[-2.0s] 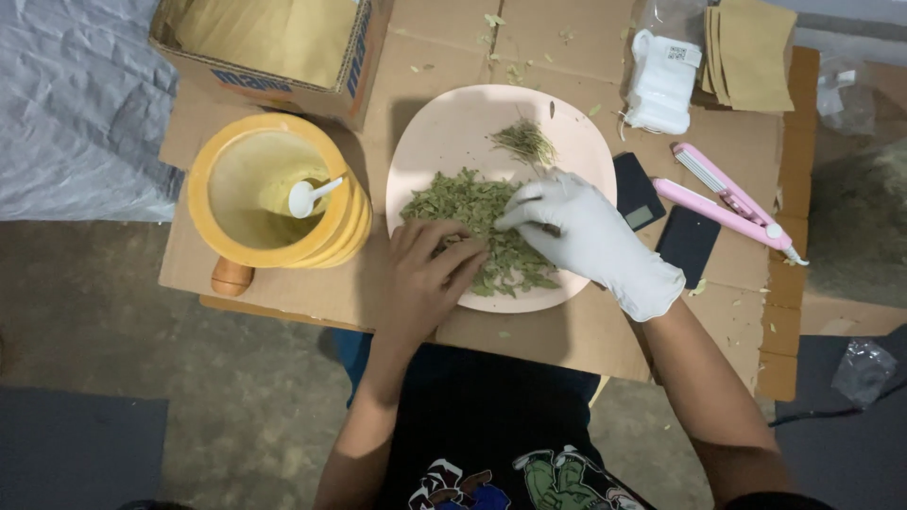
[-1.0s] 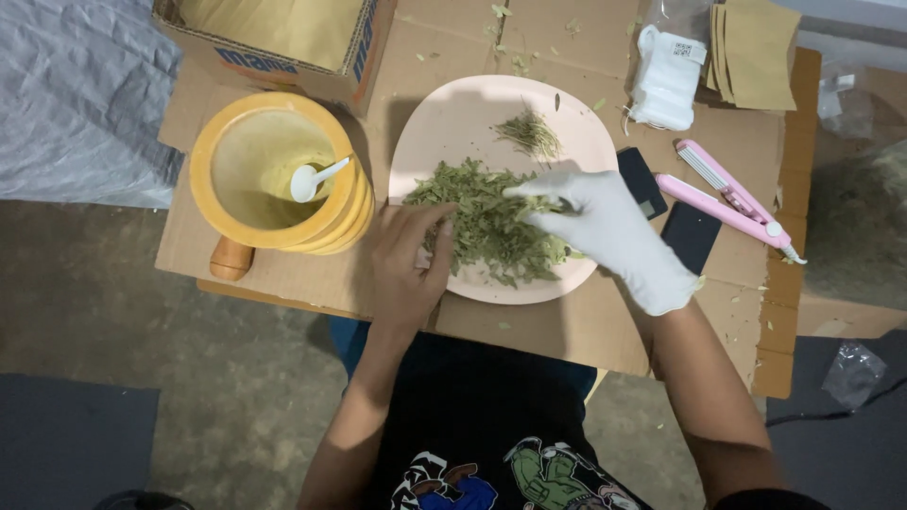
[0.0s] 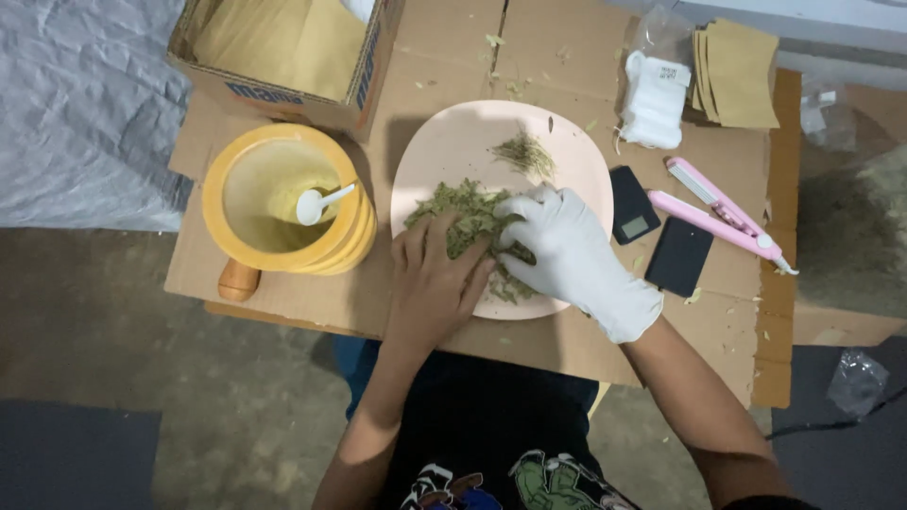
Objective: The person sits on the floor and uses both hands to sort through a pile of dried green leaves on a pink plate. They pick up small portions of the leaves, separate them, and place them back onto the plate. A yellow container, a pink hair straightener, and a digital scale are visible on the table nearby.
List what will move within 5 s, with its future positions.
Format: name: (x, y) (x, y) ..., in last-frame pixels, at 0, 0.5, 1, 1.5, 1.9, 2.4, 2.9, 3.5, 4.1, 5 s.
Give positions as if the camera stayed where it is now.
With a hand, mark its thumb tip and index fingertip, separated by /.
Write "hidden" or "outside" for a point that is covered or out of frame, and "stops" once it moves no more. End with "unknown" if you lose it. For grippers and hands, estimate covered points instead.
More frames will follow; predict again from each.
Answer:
pile of dried green leaves: (479, 234) (479, 236) (476, 235) (483, 231) (483, 233) (474, 233) (481, 230) (489, 232) (498, 239) (478, 237)
left hand: (493, 261)/(483, 248) (482, 258)/(478, 258) (476, 259)/(474, 262) (449, 251)/(473, 236) (439, 257)/(471, 251) (497, 288)/(494, 280) (495, 279)/(495, 275) (492, 270)/(497, 268) (477, 272)/(494, 255) (411, 251)/(434, 233)
right hand: (503, 257)/(515, 242) (497, 257)/(503, 250) (498, 262)/(503, 255) (524, 259)/(514, 261) (519, 282)/(526, 274) (509, 277)/(516, 275) (531, 276)/(530, 273) (524, 239)/(533, 246) (539, 134)/(542, 126) (468, 255)/(450, 234)

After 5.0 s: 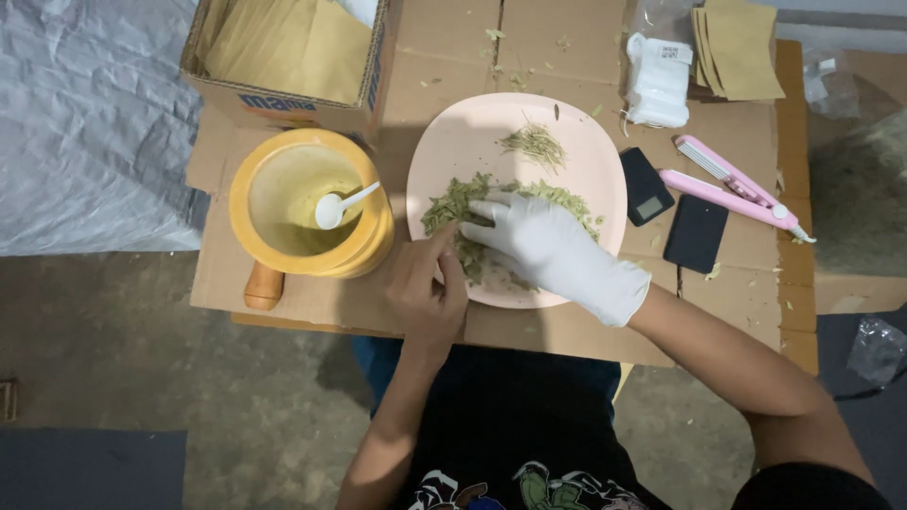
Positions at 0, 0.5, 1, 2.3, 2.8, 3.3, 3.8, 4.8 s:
left hand: (436, 244)/(458, 224) (441, 241)/(458, 221) (456, 244)/(470, 224) (482, 253)/(498, 232) (485, 252)/(497, 231) (502, 257)/(507, 241) stops
right hand: (487, 247)/(468, 227) (528, 226)/(509, 219) (575, 227)/(560, 207) (584, 227)/(576, 211) (559, 235)/(555, 221) (552, 237)/(556, 232) (521, 246)/(529, 241) (509, 245)/(516, 241)

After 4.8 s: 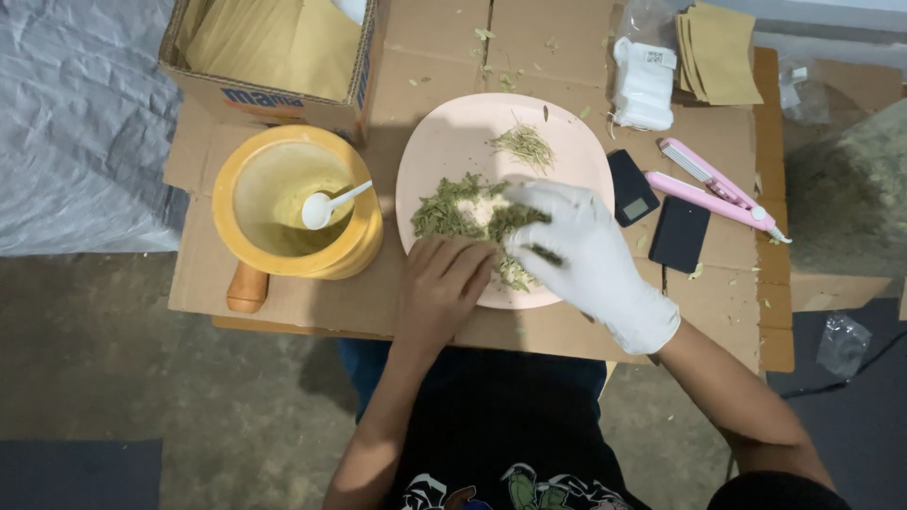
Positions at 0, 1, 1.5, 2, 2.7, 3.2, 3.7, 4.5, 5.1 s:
left hand: (496, 256)/(497, 245) (418, 264)/(425, 245) (426, 269)/(430, 252) (466, 277)/(461, 267) (483, 289)/(474, 260) (482, 289)/(472, 261) (484, 292)/(472, 259) (485, 293)/(472, 260) (503, 269)/(500, 262)
right hand: (499, 245)/(506, 241) (442, 264)/(423, 216) (471, 231)/(459, 226) (551, 225)/(531, 218) (544, 246)/(540, 232) (528, 239)/(531, 237) (531, 240)/(535, 238) (526, 247)/(530, 242) (508, 264)/(521, 261)

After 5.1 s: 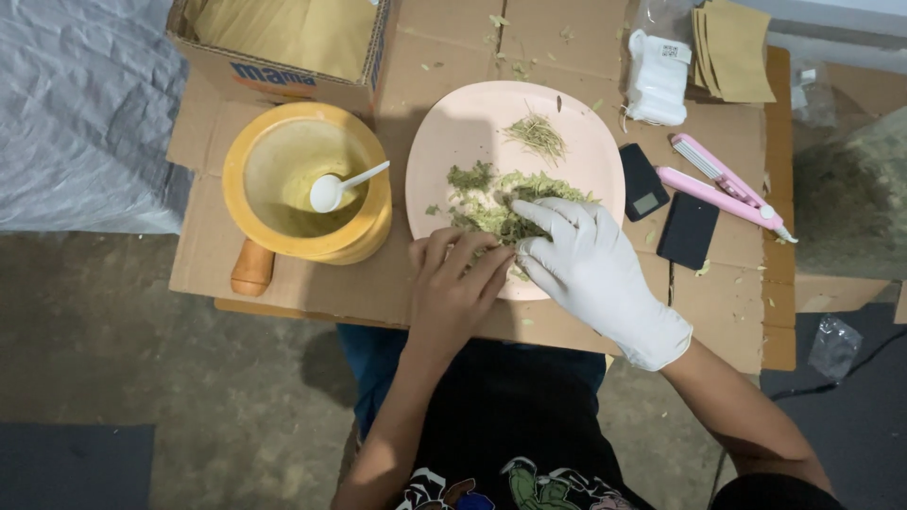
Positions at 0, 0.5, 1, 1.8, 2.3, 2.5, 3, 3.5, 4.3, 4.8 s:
pile of dried green leaves: (510, 215) (516, 216) (543, 229) (509, 213) (519, 220) stops
left hand: (517, 258)/(515, 251) (513, 255)/(511, 255) (542, 147)/(540, 140) (497, 260)/(500, 230) (489, 260)/(493, 230) (492, 259)/(498, 231) (500, 270)/(481, 253) (474, 275)/(476, 255) (408, 300)/(439, 262) (386, 290)/(419, 292)
right hand: (521, 254)/(534, 252) (532, 253)/(540, 242) (595, 261)/(593, 238) (502, 266)/(528, 193) (543, 247)/(560, 177) (541, 260)/(558, 190) (513, 302)/(540, 229) (524, 321)/(537, 271) (456, 324)/(457, 265) (422, 315)/(421, 244)

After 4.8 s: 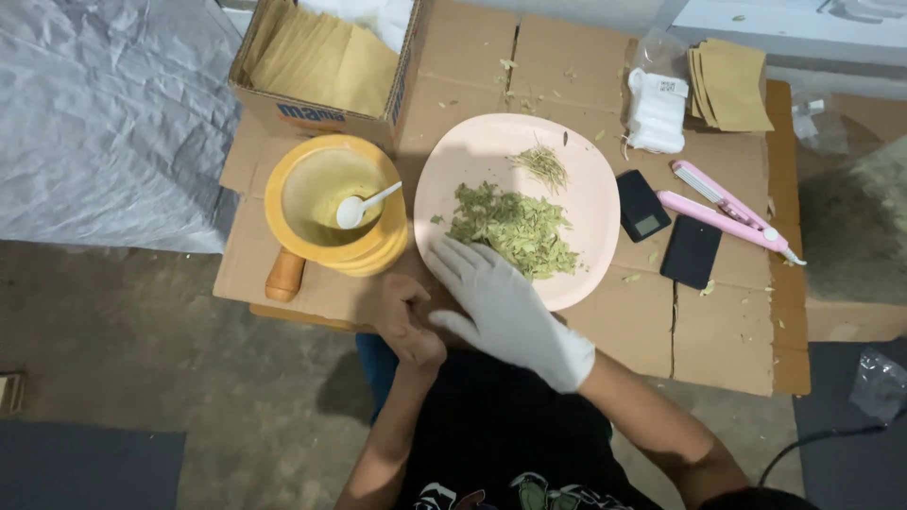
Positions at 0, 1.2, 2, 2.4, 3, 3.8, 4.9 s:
left hand: (394, 297)/(426, 302) (396, 299)/(429, 292) (399, 296)/(432, 290) (399, 292)/(434, 288) (416, 276)/(443, 278) (451, 266)/(461, 263) (482, 270)/(478, 256)
right hand: (427, 322)/(427, 257) (451, 255)/(445, 209) (467, 261)/(473, 203) (493, 270)/(499, 207) (462, 319)/(469, 234) (476, 315)/(477, 242) (500, 256)/(490, 239)

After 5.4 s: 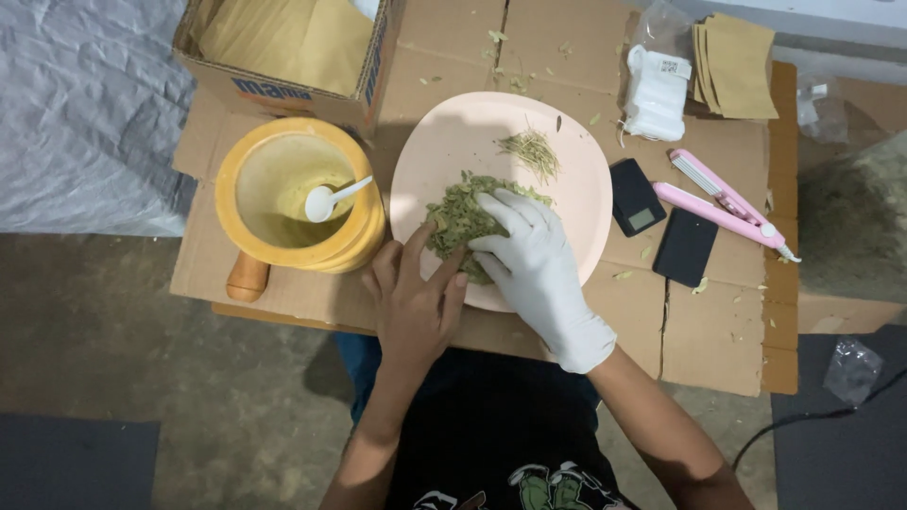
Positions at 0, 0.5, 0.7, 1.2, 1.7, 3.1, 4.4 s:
left hand: (464, 273)/(464, 256) (468, 269)/(468, 249) (469, 266)/(467, 249) (485, 278)/(480, 266) (487, 280)/(474, 269) (486, 284)/(473, 273) (471, 271)/(471, 276)
right hand: (475, 250)/(478, 246) (501, 248)/(500, 240) (502, 243)/(501, 235) (499, 278)/(497, 265) (511, 271)/(510, 265) (496, 269)/(495, 264) (507, 270)/(499, 253)

